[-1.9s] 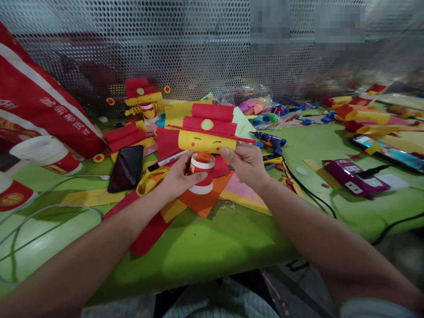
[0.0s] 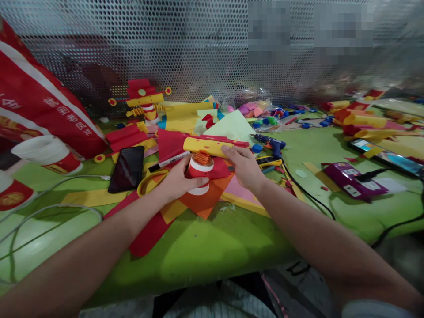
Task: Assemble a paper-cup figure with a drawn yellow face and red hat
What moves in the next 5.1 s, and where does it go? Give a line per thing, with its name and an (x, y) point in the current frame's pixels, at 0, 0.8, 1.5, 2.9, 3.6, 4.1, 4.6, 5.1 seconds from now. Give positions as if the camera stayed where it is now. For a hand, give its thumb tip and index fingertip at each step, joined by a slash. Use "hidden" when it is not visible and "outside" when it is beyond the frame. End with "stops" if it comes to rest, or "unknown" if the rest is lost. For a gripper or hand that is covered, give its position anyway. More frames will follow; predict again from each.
yellow paper face with red hat: (210, 144) (211, 138) (213, 133) (210, 138) (209, 141) stops
left hand: (211, 180)/(204, 158) (211, 180)/(204, 156) (211, 179)/(204, 159) (208, 176)/(189, 158) (205, 179)/(206, 162) stops
right hand: (221, 146)/(223, 161) (221, 148)/(231, 164) (218, 156)/(225, 170) (219, 154)/(234, 168) (214, 160)/(219, 173) (218, 153)/(234, 168) (214, 158)/(219, 171) (211, 159)/(208, 168)

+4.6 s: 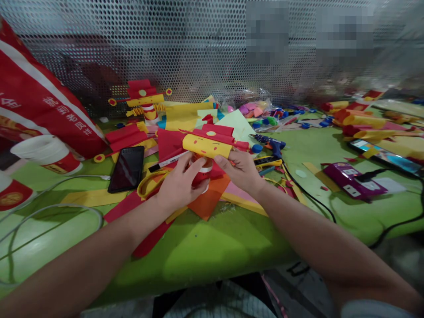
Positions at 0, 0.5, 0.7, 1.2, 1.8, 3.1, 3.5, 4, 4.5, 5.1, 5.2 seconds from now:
yellow paper face with red hat: (209, 140) (208, 143) (208, 143) (209, 143) (210, 143) (206, 143) (206, 143) (201, 148) (197, 148) (195, 150) (196, 151)
left hand: (205, 181)/(207, 162) (205, 179)/(207, 164) (204, 179)/(207, 164) (204, 179)/(207, 165) (204, 180)/(206, 165) (204, 182)/(199, 152) (187, 173)/(179, 146) (180, 174)/(177, 165) (188, 166)/(191, 172) (185, 165)/(186, 174) (187, 170)/(192, 170)
right hand: (214, 158)/(220, 171) (212, 159)/(208, 168) (212, 158)/(212, 170) (213, 157)/(215, 170) (216, 154)/(212, 161) (213, 164)/(203, 162) (213, 168)/(206, 170) (213, 171)/(207, 176) (213, 164)/(206, 172) (209, 164)/(205, 168) (207, 169)/(203, 170)

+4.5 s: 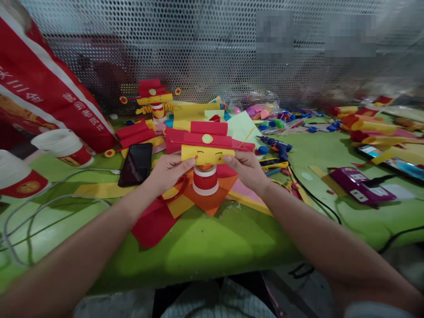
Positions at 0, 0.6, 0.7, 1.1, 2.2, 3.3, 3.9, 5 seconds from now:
left hand: (198, 162)/(199, 168) (195, 161)/(195, 170) (197, 166)/(201, 166) (203, 177)/(210, 168) (203, 154)/(206, 151) (206, 167)/(210, 165) (206, 174)/(207, 170) (208, 181)/(210, 167)
right hand: (222, 161)/(214, 169) (219, 161)/(214, 165) (217, 165)/(213, 166) (228, 163)/(221, 161) (222, 158)/(214, 155) (221, 162)/(214, 162) (219, 163)/(213, 157) (276, 126)/(255, 146)

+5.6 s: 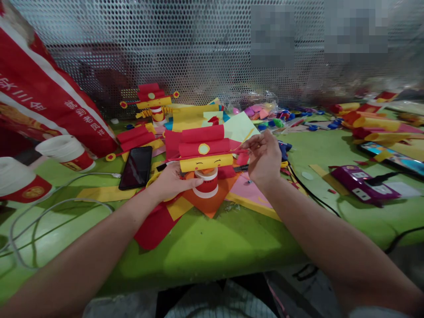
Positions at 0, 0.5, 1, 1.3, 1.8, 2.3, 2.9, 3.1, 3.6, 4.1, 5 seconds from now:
yellow paper face with red hat: (205, 151) (204, 151) (205, 154) (200, 149) (185, 135) (190, 138) (196, 141) (195, 140) (201, 145) stops
left hand: (205, 183)/(208, 169) (202, 183)/(203, 176) (202, 173)/(204, 168) (195, 163)/(199, 164) (186, 150)/(192, 155) unknown
right hand: (274, 125)/(252, 144) (271, 125)/(250, 145) (266, 126)/(246, 149) (234, 145)/(236, 152) (211, 170)/(207, 159) (208, 170)/(211, 160) (211, 172)/(209, 159) (208, 174)/(206, 161) (209, 169)/(208, 158) (221, 160)/(217, 151) (218, 163)/(212, 155)

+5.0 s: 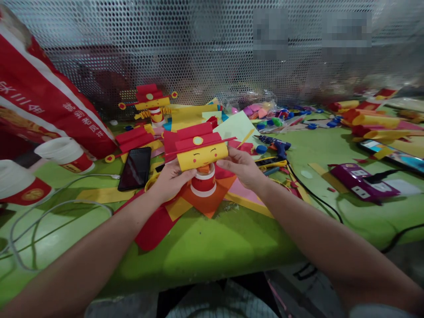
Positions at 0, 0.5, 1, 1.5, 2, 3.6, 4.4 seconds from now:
yellow paper face with red hat: (200, 147) (200, 149) (202, 148) (200, 148) (201, 149) (210, 155) (208, 155)
left hand: (201, 172)/(206, 165) (198, 174)/(205, 170) (197, 177)/(205, 171) (194, 172)/(202, 168) (192, 175)/(203, 173) (196, 175)/(203, 177) unknown
right hand: (216, 163)/(210, 156) (215, 168)/(209, 165) (216, 169)/(211, 162) (218, 164)/(212, 155) (222, 162)/(218, 159) (228, 147)/(227, 147) (225, 161)/(230, 163)

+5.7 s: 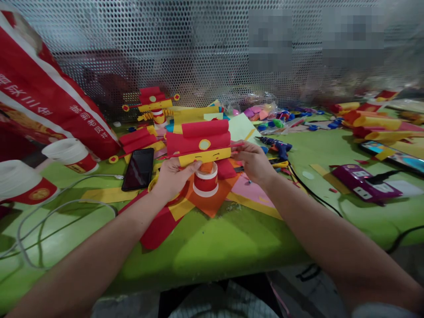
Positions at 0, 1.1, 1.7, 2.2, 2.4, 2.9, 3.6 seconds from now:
left hand: (203, 164)/(203, 164) (200, 171)/(201, 169) (202, 164)/(207, 170) (207, 179)/(209, 171) (207, 179)/(210, 167) (206, 179)/(209, 167) (206, 176)/(211, 165)
right hand: (233, 156)/(232, 150) (222, 169)/(213, 158) (220, 162)/(213, 161) (220, 176)/(215, 164) (222, 175)/(214, 161) (224, 172)/(217, 156) (225, 172)/(215, 158)

